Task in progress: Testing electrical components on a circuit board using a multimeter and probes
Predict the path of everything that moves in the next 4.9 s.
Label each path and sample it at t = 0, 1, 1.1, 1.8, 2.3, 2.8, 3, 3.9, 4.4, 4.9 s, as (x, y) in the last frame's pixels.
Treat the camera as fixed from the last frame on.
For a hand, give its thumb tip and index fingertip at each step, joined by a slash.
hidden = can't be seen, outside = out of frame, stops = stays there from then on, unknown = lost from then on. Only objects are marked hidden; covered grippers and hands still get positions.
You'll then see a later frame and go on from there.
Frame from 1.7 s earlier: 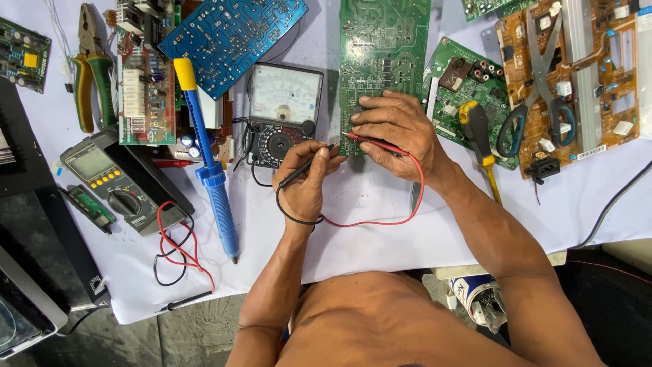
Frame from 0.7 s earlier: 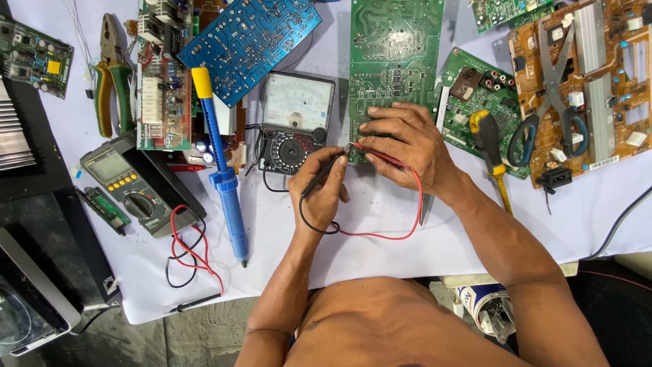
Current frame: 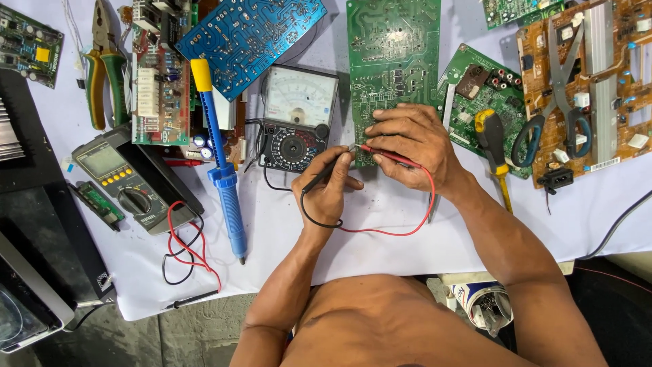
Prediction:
red multimeter probe: (390, 156) (390, 146) (389, 146) (390, 142) (393, 142) (391, 142) (391, 142) (390, 147) stops
right hand: (371, 154)/(368, 145) (375, 146)/(371, 135) (374, 145)/(370, 135) (375, 141)/(371, 131) (377, 142)/(372, 130) (376, 143)/(371, 132) (376, 142)/(372, 131) (374, 146)/(370, 135) stops

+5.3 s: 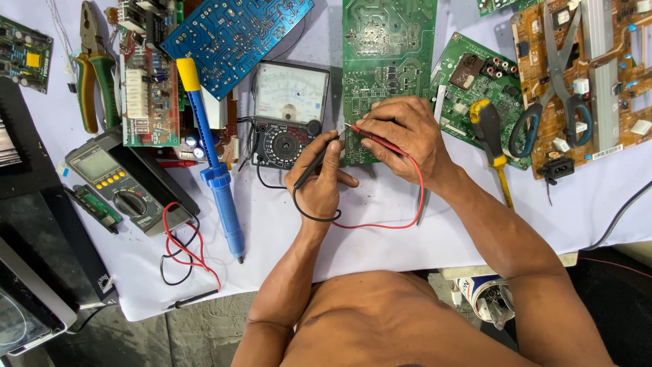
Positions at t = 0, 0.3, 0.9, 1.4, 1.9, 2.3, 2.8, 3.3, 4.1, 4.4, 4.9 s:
red multimeter probe: (377, 140) (376, 141) (376, 138) (377, 143) (383, 141) (382, 141) (384, 143) (378, 142) (405, 142) (388, 165) (406, 165)
black multimeter probe: (314, 163) (314, 163) (312, 166) (316, 170) (313, 171) (312, 170) (309, 170) (311, 169) (324, 174) (332, 176) (335, 177)
long metal tweezers: (430, 155) (430, 155) (430, 155) (430, 155) (430, 155) (430, 155) (430, 155) (430, 155) (430, 155) (450, 158) (459, 153)
left hand: (334, 146)/(333, 136) (335, 146)/(334, 136) (334, 147)/(334, 137) (340, 153)/(341, 147) (338, 156)/(339, 149) (337, 156)/(340, 150) (335, 156)/(338, 151) (336, 154)/(336, 147) (346, 155)/(345, 147) (352, 157)/(349, 147) (356, 159)/(351, 151)
right hand: (363, 139)/(357, 127) (362, 140)/(357, 127) (364, 138)/(358, 126) (363, 143)/(360, 132) (369, 141)/(363, 127) (368, 141)/(362, 127) (368, 143)/(363, 131) (364, 141)/(359, 129) (386, 140)/(384, 130) (375, 159)/(375, 143) (392, 162)/(390, 147)

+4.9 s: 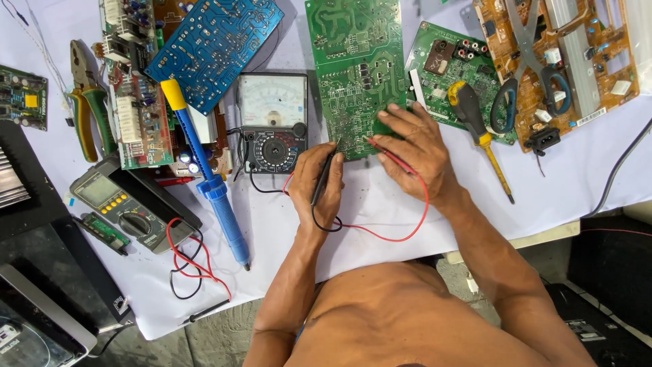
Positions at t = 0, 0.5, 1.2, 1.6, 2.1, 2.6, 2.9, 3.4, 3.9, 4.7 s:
red multimeter probe: (391, 156) (371, 157) (365, 146) (368, 145) (371, 140) (372, 142) (373, 144) (376, 146) (373, 142) (370, 143)
black multimeter probe: (324, 175) (327, 176) (335, 165) stops
left hand: (342, 155)/(336, 149) (344, 155)/(338, 145) (347, 142)/(341, 131) (347, 141)/(341, 130) (348, 140)/(342, 128) (347, 141)/(338, 130) stops
right hand: (377, 154)/(373, 141) (356, 155)/(355, 139) (353, 142)/(353, 128) (357, 140)/(356, 127) (359, 135)/(357, 120) (359, 138)/(357, 124) (361, 141)/(359, 126) (361, 139)/(360, 126) (360, 137)/(359, 124) (357, 138)/(354, 124)

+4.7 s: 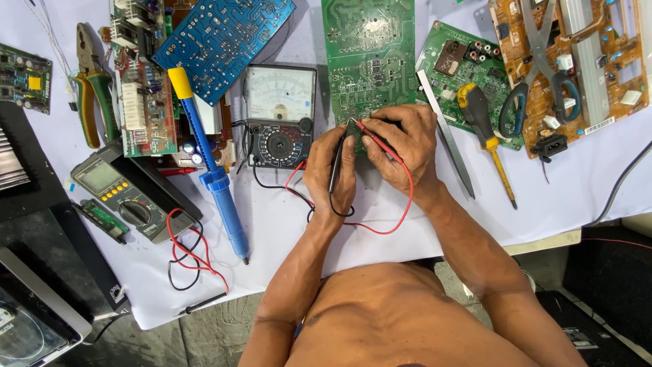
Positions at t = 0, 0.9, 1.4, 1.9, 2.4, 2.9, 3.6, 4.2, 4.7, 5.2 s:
red multimeter probe: (378, 141) (373, 144) (373, 145) (382, 166) (385, 161) (385, 156) (385, 157) (380, 148) (383, 140) (381, 141)
black multimeter probe: (337, 162) (332, 167) (329, 166) (326, 177) (327, 176) (328, 175) (332, 172) (331, 172) (335, 163) (339, 159)
left hand: (351, 139)/(343, 130) (344, 142)/(338, 133) (339, 141)/(331, 130) (347, 155)/(345, 148) (348, 156)/(344, 147) (347, 153)/(344, 145) (350, 149)/(346, 141) (348, 148)/(345, 141) (349, 139)/(344, 131) (354, 135)/(347, 124)
right hand: (365, 135)/(363, 121) (359, 140)/(356, 124) (358, 142)/(355, 127) (365, 161)/(364, 149) (371, 155)/(371, 142) (372, 150)/(371, 137) (370, 151)/(370, 137) (369, 141)/(368, 124) (371, 135)/(370, 119) (363, 133)/(366, 123)

